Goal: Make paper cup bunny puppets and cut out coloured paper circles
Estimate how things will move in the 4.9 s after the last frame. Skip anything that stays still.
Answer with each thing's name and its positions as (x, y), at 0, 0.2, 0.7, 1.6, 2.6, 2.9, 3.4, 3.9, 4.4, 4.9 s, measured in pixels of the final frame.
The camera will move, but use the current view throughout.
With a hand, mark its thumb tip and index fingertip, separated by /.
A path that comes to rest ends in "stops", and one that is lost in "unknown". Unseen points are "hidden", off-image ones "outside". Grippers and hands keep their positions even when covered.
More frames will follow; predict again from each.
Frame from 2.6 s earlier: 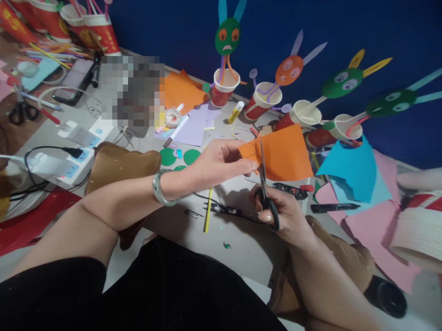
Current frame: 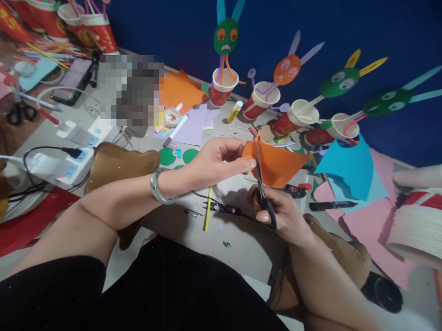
orange paper sheet: (276, 163) (275, 165) (273, 168) (272, 171) (267, 172) (267, 171) (264, 172) (263, 171) (261, 168) (261, 164)
left hand: (278, 165)/(242, 170) (279, 168)/(243, 172) (271, 169)/(240, 172) (253, 166)/(237, 169) (249, 168)/(236, 172) (250, 169)/(238, 171) (250, 171)/(239, 173) (248, 170)/(236, 172) (249, 166)/(232, 167) (249, 163)/(233, 165)

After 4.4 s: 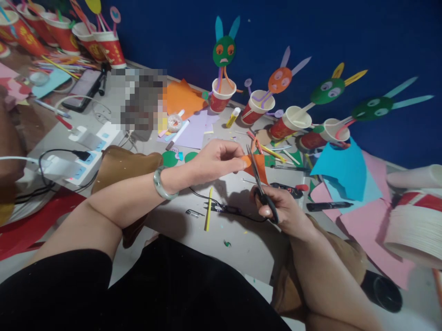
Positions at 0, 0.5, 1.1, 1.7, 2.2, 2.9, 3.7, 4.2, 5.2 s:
black-handled scissors: (260, 187) (260, 186) (259, 187) (260, 187) (260, 189) (261, 189) (284, 185) (261, 174) (262, 179)
orange paper sheet: (258, 167) (258, 164) (258, 168) (258, 170) (257, 170) (257, 168) (252, 174) (252, 174) (240, 191)
left hand: (247, 166)/(231, 167) (247, 164)/(232, 165) (243, 165)/(231, 167) (244, 165)/(233, 169) (242, 166)/(234, 169) (243, 166)/(232, 166) (251, 163)/(240, 167) (244, 157)/(236, 160) (246, 179)/(239, 178)
right hand: (256, 211)/(262, 209) (259, 212)/(261, 209) (259, 212)/(263, 211) (259, 213)/(264, 211) (260, 213)/(264, 212) (262, 213)/(265, 212) (259, 179)/(268, 180) (250, 181)/(261, 185) (243, 186)/(255, 191)

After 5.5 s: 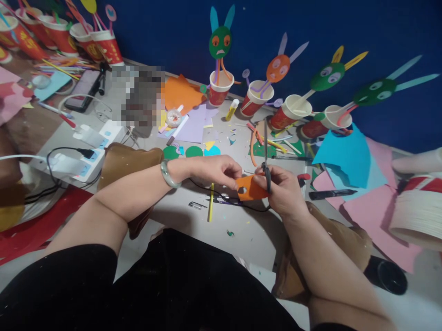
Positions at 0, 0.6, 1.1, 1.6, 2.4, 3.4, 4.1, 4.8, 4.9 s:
black-handled scissors: (267, 166) (262, 167) (285, 165) (248, 174) (253, 173) stops
orange paper sheet: (251, 188) (249, 189) (255, 120) (249, 112) (256, 131) stops
left hand: (237, 188)/(234, 185) (237, 185)/(236, 184) (240, 133)/(230, 133) (243, 133)/(228, 135) (248, 147)/(235, 147) stops
right hand: (244, 177)/(258, 180) (244, 174)/(259, 180) (274, 182)/(263, 179) (233, 191)/(243, 193) (241, 189)/(246, 192) (245, 190)/(250, 195) (241, 189)/(252, 196) stops

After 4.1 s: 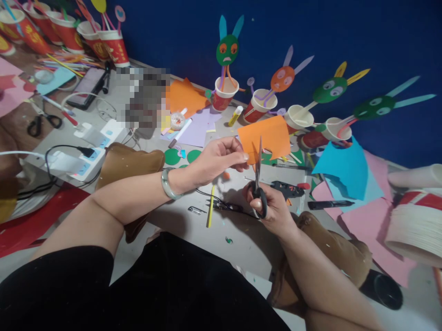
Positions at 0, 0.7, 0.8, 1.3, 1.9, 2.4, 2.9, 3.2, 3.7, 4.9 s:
orange paper sheet: (264, 139) (264, 139) (264, 139) (265, 140) (268, 145) (272, 148) (270, 152) (268, 153) (269, 154) (275, 161)
left hand: (251, 156)/(235, 153) (251, 157)/(235, 154) (253, 158)/(236, 154) (263, 164)/(242, 162) (256, 162)/(236, 158) (257, 162)/(236, 158) (255, 164)/(237, 159) (256, 167)/(238, 162) (257, 168)/(238, 162) (263, 166)/(240, 162)
right hand: (243, 197)/(253, 203) (240, 196)/(255, 205) (240, 196)/(254, 205) (239, 197)/(254, 204) (242, 199)/(255, 205) (244, 202)/(256, 206) (246, 203)/(254, 207) (249, 206)/(254, 207) (251, 208)/(255, 207) (257, 209)/(259, 209)

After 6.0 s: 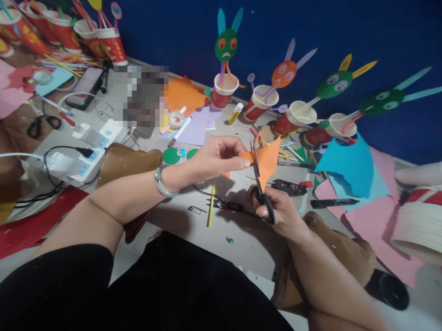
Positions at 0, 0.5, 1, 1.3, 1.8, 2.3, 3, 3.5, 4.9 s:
black-handled scissors: (259, 185) (259, 185) (258, 186) (258, 186) (258, 186) (258, 186) (257, 188) (257, 187) (293, 162)
orange paper sheet: (267, 162) (272, 163) (272, 166) (268, 166) (268, 166) (271, 166) (270, 168) (270, 169) (251, 171)
left hand: (261, 167)/(237, 162) (264, 164)/(241, 161) (258, 168)/(241, 164) (256, 167)/(239, 164) (252, 166)/(237, 163) (248, 167)/(236, 163) (246, 167)/(234, 164) (244, 168)/(236, 165) (246, 162)/(240, 162)
right hand: (256, 210)/(261, 209) (254, 212)/(260, 210) (253, 211)/(259, 210) (254, 211)/(260, 210) (254, 211)/(261, 210) (252, 211)/(259, 210) (252, 212)/(260, 211) (250, 212)/(261, 209) (270, 154)/(274, 165)

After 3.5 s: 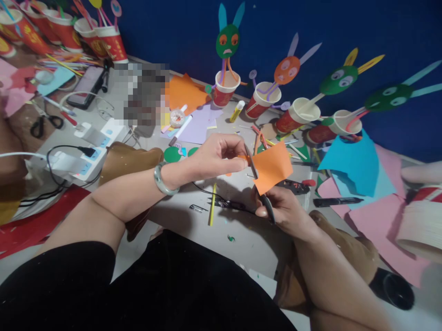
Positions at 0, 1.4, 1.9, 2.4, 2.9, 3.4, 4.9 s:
black-handled scissors: (258, 186) (295, 161) (273, 160) (284, 160) (269, 170) (272, 170) (252, 182)
orange paper sheet: (272, 167) (253, 170) (254, 164) (292, 145) stops
small orange paper circle: hidden (242, 163) (250, 165) (250, 158) (253, 174) (256, 172) (251, 159)
left hand: (245, 166)/(237, 163) (248, 160)/(242, 160) (258, 164)/(248, 161) (256, 160)/(248, 161) (260, 175)/(247, 178) (271, 177)/(252, 174) (252, 158)/(241, 160)
right hand: (251, 211)/(263, 208) (272, 152)/(276, 164) (257, 147)/(266, 165) (261, 164)/(272, 174) (249, 171)/(259, 182) (252, 170)/(260, 178) (244, 200)/(244, 198)

